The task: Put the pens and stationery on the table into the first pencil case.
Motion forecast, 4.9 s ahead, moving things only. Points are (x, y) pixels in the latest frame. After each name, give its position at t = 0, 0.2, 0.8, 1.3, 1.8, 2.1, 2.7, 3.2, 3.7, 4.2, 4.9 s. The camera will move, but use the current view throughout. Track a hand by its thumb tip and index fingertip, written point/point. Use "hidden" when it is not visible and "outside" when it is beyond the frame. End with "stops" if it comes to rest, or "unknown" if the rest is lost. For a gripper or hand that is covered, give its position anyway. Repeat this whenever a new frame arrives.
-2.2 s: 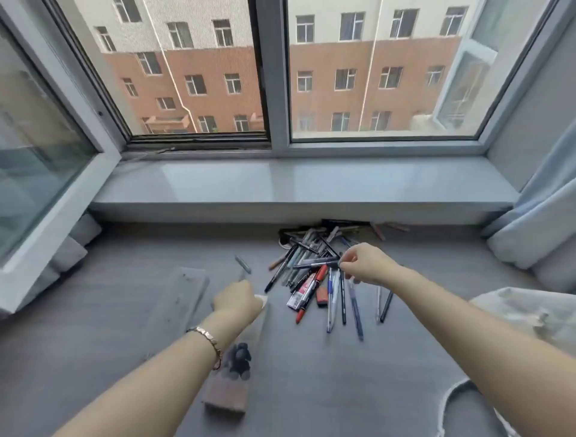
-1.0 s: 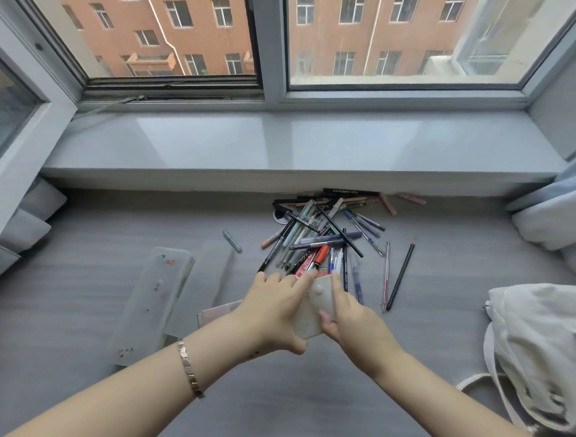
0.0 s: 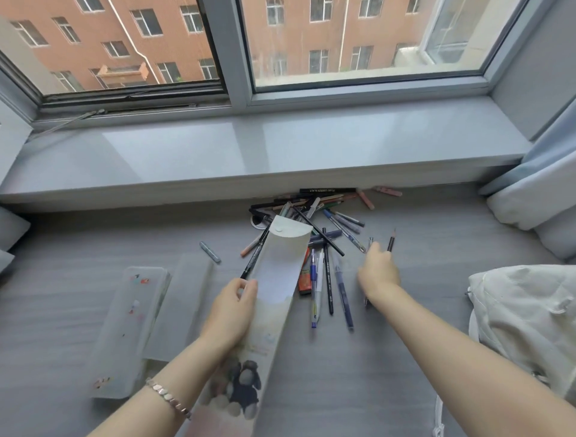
cartoon-printed pencil case with snap flap: (256, 333) (256, 332) (270, 364) (291, 363) (226, 322) (215, 327) (259, 357) (272, 366) (277, 364) (234, 333) (201, 297)
blue gel pen and thin red pen bunch: (345, 297) (345, 297) (339, 272) (319, 316) (241, 257) (232, 264) (285, 309) (274, 295) (264, 282) (255, 270) (216, 242)
dark purple gel pens bunch: (324, 237) (324, 237) (324, 237) (324, 237) (300, 242) (289, 243) (322, 279) (290, 308) (286, 323) (236, 271) (196, 240)
black markers bunch: hidden hidden hidden hidden hidden hidden hidden hidden hidden (287, 226) (249, 191)
left hand: (253, 276)/(252, 297) (248, 281)/(249, 293) (263, 305)/(264, 324) (286, 296)/(291, 298) (203, 265)/(212, 279) (195, 274)/(200, 292) (252, 292)/(250, 314) (260, 300)/(269, 309) (266, 298)/(272, 306) (214, 273)/(219, 287) (179, 253)/(184, 269)
right hand: (369, 268)/(373, 258) (361, 272)/(362, 261) (329, 261)/(330, 252) (311, 290)/(304, 270) (302, 244)/(297, 235) (309, 269)/(296, 254) (331, 250)/(324, 250) (298, 288)/(295, 301) (277, 275)/(282, 285) (289, 232)/(283, 226) (266, 209)/(253, 197)

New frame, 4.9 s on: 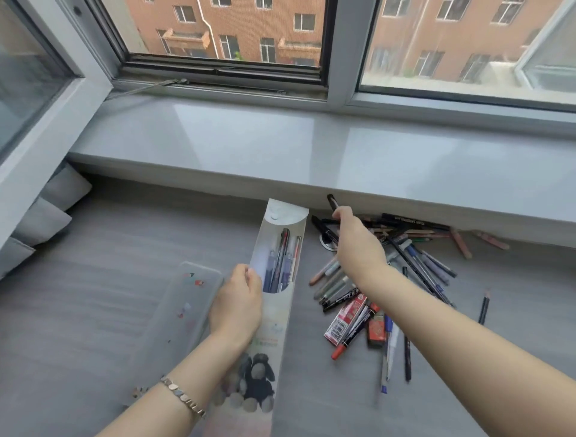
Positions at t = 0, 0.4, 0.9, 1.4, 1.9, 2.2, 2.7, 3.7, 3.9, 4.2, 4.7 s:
cartoon-printed pencil case with snap flap: (265, 326) (270, 335) (270, 352) (273, 333) (333, 394) (337, 418) (341, 416) (281, 383) (293, 403) (324, 432) outside
blue gel pen and thin red pen bunch: (292, 264) (297, 271) (299, 288) (302, 271) hidden hidden hidden hidden hidden hidden hidden
dark purple gel pens bunch: (277, 263) (282, 270) (283, 287) (286, 269) hidden hidden hidden hidden hidden hidden hidden
black markers bunch: (335, 209) (325, 226) (352, 232) (335, 222) (381, 310) (392, 350) (366, 365) (299, 313) (318, 335) (354, 379) hidden
white and gray pens bunch: (333, 283) (333, 283) (333, 283) (333, 283) (333, 283) (333, 283) (333, 283) (360, 270) (376, 286) (354, 363) (349, 377)
left hand: (247, 266)/(252, 288) (252, 270)/(257, 293) (252, 288)/(257, 308) (255, 268)/(261, 290) (328, 314)/(329, 330) (333, 336)/(333, 350) (333, 340)/(336, 350) (268, 310)/(270, 338) (286, 328)/(283, 356) (330, 349)/(327, 361) (331, 356)/(330, 374)
right hand: (350, 234)/(337, 216) (343, 242)/(336, 217) (360, 244)/(360, 246) (346, 232)/(350, 226) (354, 286)/(359, 280) (389, 306)/(430, 284) (372, 335)/(374, 306) (383, 280)/(365, 272) (390, 312)/(393, 313) (370, 360)/(384, 357) (372, 376)/(362, 357)

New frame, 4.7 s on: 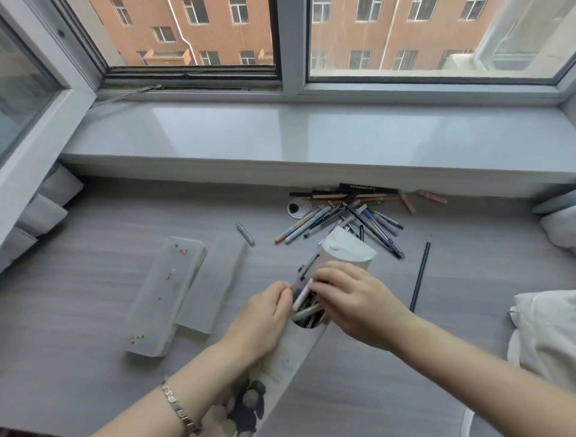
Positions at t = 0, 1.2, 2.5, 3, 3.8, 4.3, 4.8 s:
cartoon-printed pencil case with snap flap: (290, 347) (257, 320) (282, 344) (291, 336) (246, 323) (283, 340) (294, 345)
black markers bunch: hidden (273, 272) (304, 292) (303, 295) (255, 271) (310, 293) (306, 299)
white and gray pens bunch: (305, 302) (262, 265) (294, 283) (296, 276) (247, 264) (305, 279) (302, 281)
black marker with red caps: hidden (316, 284) (324, 285) (320, 290) (270, 271) (324, 308) (326, 302)
red and white refill pack: hidden (317, 259) (333, 231) (322, 243) (310, 255) (329, 290) (319, 296)
left hand: (288, 284)/(290, 301) (242, 271)/(248, 288) (274, 285)/(274, 305) (277, 280)/(284, 299) (228, 276)/(232, 295) (282, 282)/(289, 292) (288, 289)/(296, 299)
right hand: (318, 291)/(311, 281) (332, 242)/(344, 236) (318, 244)/(323, 252) (306, 269)/(314, 252) (345, 272)/(332, 265) (339, 277)/(333, 277) (305, 289)/(311, 266)

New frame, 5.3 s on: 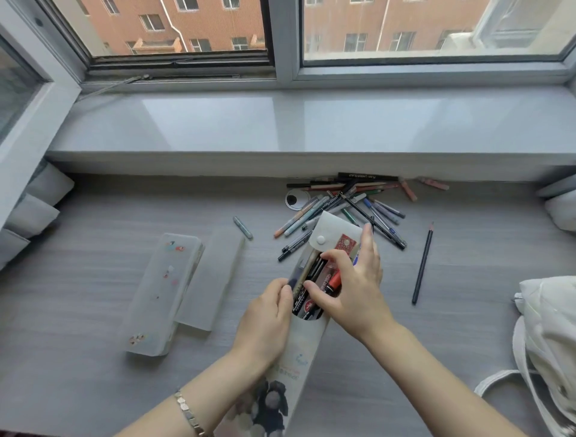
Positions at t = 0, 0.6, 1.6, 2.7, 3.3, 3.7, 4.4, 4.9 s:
cartoon-printed pencil case with snap flap: (297, 337) (283, 335) (276, 333) (305, 344) (314, 347) (315, 354) (308, 368) (304, 373)
black markers bunch: (309, 284) (289, 284) (284, 282) hidden hidden hidden hidden hidden
white and gray pens bunch: (302, 270) (283, 276) (278, 272) (310, 269) hidden hidden (317, 306) (330, 315)
black marker with red caps: (328, 290) (308, 280) (303, 281) (344, 274) (355, 287) (362, 296) (351, 328) (355, 346)
red and white refill pack: (326, 275) (303, 275) (299, 274) (347, 255) hidden hidden (370, 296) (376, 316)
blue ballpoint and white pen bunch: (340, 293) (340, 293) (342, 274) (332, 303) (360, 284) (351, 303) (343, 315) (348, 334)
left hand: (287, 282)/(297, 288) (268, 283)/(273, 307) (263, 280)/(268, 303) (294, 284)/(303, 287) (303, 285)/(312, 303) (307, 291)/(313, 312) (339, 329)/(308, 323) (342, 346)/(306, 335)
right hand: (306, 283)/(318, 257) (351, 257)/(356, 243) (336, 265)/(347, 276) (307, 300)/(312, 302) (339, 250)/(376, 212) (341, 270)/(364, 246) (375, 304)/(365, 257) (385, 284)/(366, 259)

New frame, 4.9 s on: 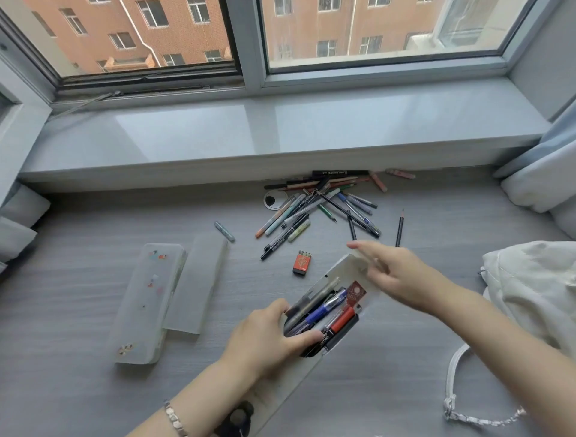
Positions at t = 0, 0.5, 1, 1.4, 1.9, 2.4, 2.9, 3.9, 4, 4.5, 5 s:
cartoon-printed pencil case with snap flap: (290, 359) (289, 340) (289, 342) (298, 344) (293, 348) (293, 339) (297, 335) (307, 287) (300, 283) (306, 292) (307, 298)
white and gray pens bunch: (311, 302) (299, 284) (304, 278) (310, 278) (304, 277) (311, 271) (316, 265) hidden hidden hidden hidden
black marker with red caps: (335, 328) (324, 305) (321, 310) (332, 307) (328, 308) (326, 302) (334, 298) (355, 276) (343, 275) (348, 291) (352, 299)
red and white refill pack: (352, 297) (334, 272) hidden hidden hidden (341, 266) (351, 257) hidden hidden hidden hidden
blue ballpoint and white pen bunch: (322, 313) (308, 293) (310, 297) (317, 298) (315, 298) (319, 295) (324, 285) (344, 263) (334, 263) (343, 278) (346, 285)
left hand: (323, 329)/(289, 324) (313, 310)/(284, 314) (277, 287)/(281, 300) (286, 286)/(287, 300) (281, 287)/(287, 295) (285, 277)/(283, 293) (297, 270)/(298, 292) (296, 322)/(272, 268) (291, 320)/(265, 267) (289, 325)/(273, 270) (284, 329)/(274, 274)
right hand: (358, 267)/(339, 246) (359, 257)/(348, 250) (336, 256)/(323, 253) (338, 252)/(323, 248) (321, 252)/(314, 265) (345, 267)/(330, 246) (323, 261)/(324, 250) (322, 267)/(329, 263) (318, 284)/(335, 275) (358, 257)/(359, 235) (350, 258)/(359, 259)

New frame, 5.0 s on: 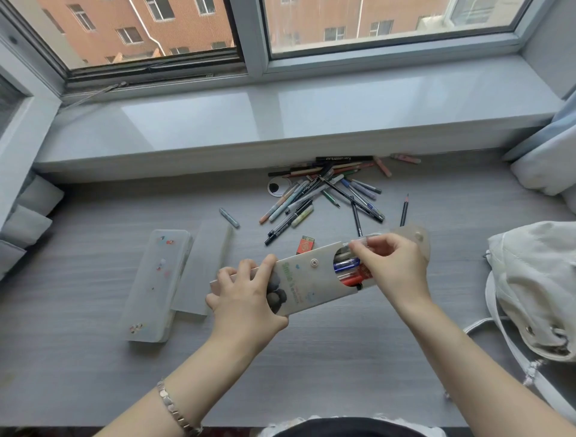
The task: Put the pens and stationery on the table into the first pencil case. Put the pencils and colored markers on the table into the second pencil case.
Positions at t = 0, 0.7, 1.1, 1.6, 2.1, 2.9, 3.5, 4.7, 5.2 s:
cartoon-printed pencil case with snap flap: (308, 279) (311, 284) (301, 284) (302, 285) (295, 286) (299, 315) (301, 316) (227, 309) (227, 309)
plain frosted pencil case: (201, 267) (201, 267) (201, 267) (201, 267) (201, 267) (201, 267) (201, 267) (207, 257) (321, 280)
blue ballpoint and white pen bunch: (347, 267) (352, 278) hidden hidden hidden hidden hidden hidden hidden
left hand: (286, 309)/(276, 256) (291, 313)/(281, 257) (295, 316)/(275, 263) (296, 315)/(275, 264) (286, 308)/(286, 251) (272, 352)/(303, 290) (280, 321)/(313, 288) (219, 268)/(192, 261) (345, 292)/(329, 248)
right hand: (351, 240)/(360, 241) (348, 253)/(349, 258) (339, 273)/(335, 273) (358, 261)/(374, 228) (333, 280)/(327, 261) (334, 315)/(334, 314) (335, 322)/(330, 292) (322, 291)/(314, 293) (342, 210)/(320, 224)

